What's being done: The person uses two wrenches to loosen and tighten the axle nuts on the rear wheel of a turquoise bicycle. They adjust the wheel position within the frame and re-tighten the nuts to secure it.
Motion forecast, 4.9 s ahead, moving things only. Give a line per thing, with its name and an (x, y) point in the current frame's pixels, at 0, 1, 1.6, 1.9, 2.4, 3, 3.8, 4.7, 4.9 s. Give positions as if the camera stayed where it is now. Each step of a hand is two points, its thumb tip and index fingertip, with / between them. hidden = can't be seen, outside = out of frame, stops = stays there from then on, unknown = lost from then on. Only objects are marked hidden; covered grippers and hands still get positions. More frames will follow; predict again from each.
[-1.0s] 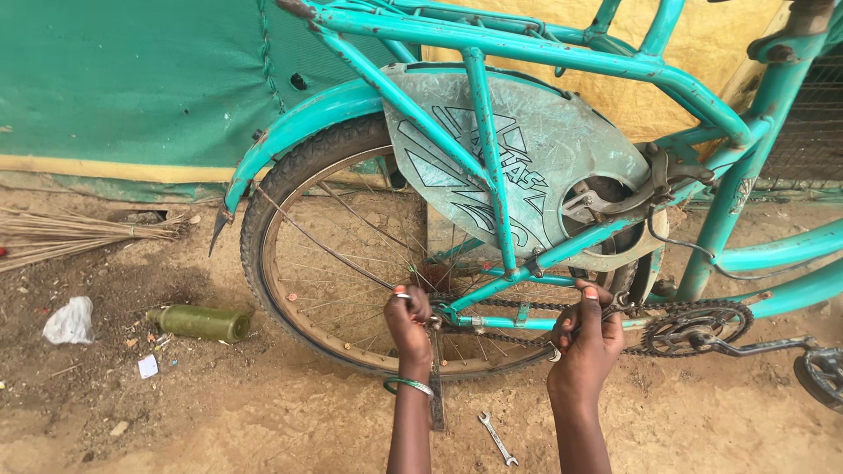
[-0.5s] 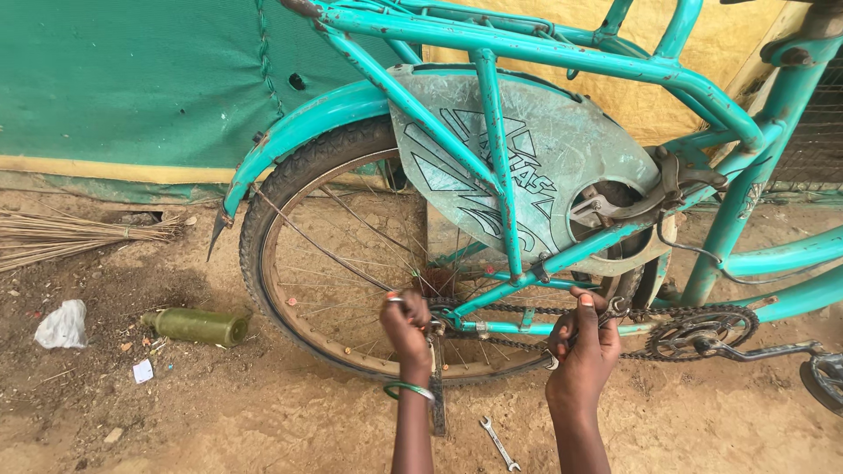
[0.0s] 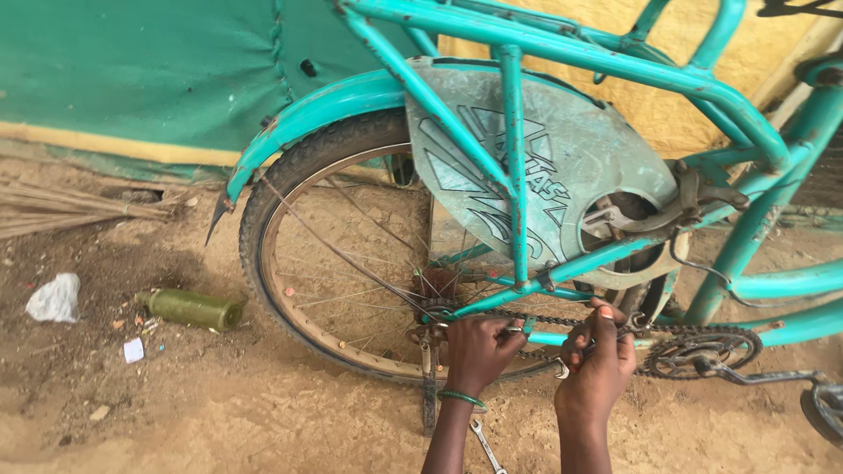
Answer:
silver socket wrench: (481, 329) (435, 306) (483, 324) (436, 312) (428, 314) (438, 313) (410, 321) (408, 336) (411, 337)
steel combination wrench with ring end: (599, 345) (620, 356) (617, 351) (609, 349) (608, 351) (602, 346) (552, 353) (503, 369) (528, 374)
left hand: (520, 327)/(514, 335) (429, 288)/(436, 318) (521, 324)/(513, 338) (431, 295)/(438, 324) (405, 294)/(418, 324) (429, 293)/(434, 324) (383, 306)/(396, 329) (383, 325)/(399, 343) (381, 324)/(395, 341)
right hand: (607, 310)/(597, 305) (631, 321)/(619, 315) (626, 318)/(615, 312) (618, 317)/(608, 311) (617, 318)/(608, 310) (611, 314)/(601, 308) (550, 321)/(538, 317) (500, 373)/(499, 386) (523, 368)/(520, 373)

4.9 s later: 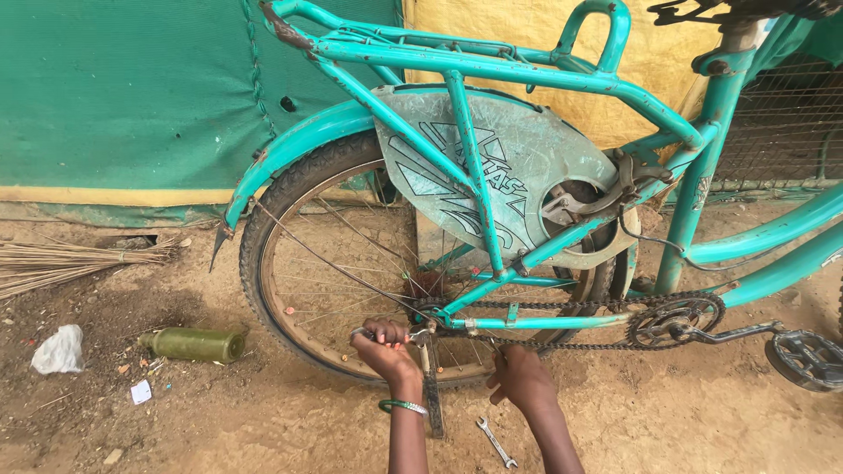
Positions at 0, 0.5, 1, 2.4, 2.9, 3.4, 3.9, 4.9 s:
silver socket wrench: (391, 334) (412, 347) (416, 351) (413, 356) (406, 357) (423, 356) stops
steel combination wrench with ring end: (502, 358) (507, 363) (503, 358) (498, 353) (470, 350) (515, 351) (545, 349) (535, 350)
left hand: (363, 326)/(377, 340) (395, 350)/(418, 359) (407, 356)/(426, 377) (399, 356)/(418, 377) (389, 353)/(410, 372) (434, 354)/(452, 372) (439, 350)/(454, 371) (442, 356)/(457, 374)
right hand: (496, 353)/(496, 358) (506, 358)/(500, 364) (498, 381)/(504, 364) (498, 352)/(497, 357) (464, 350)/(466, 350) (512, 349)/(511, 354) (545, 349)/(546, 348) (532, 346)/(534, 348)

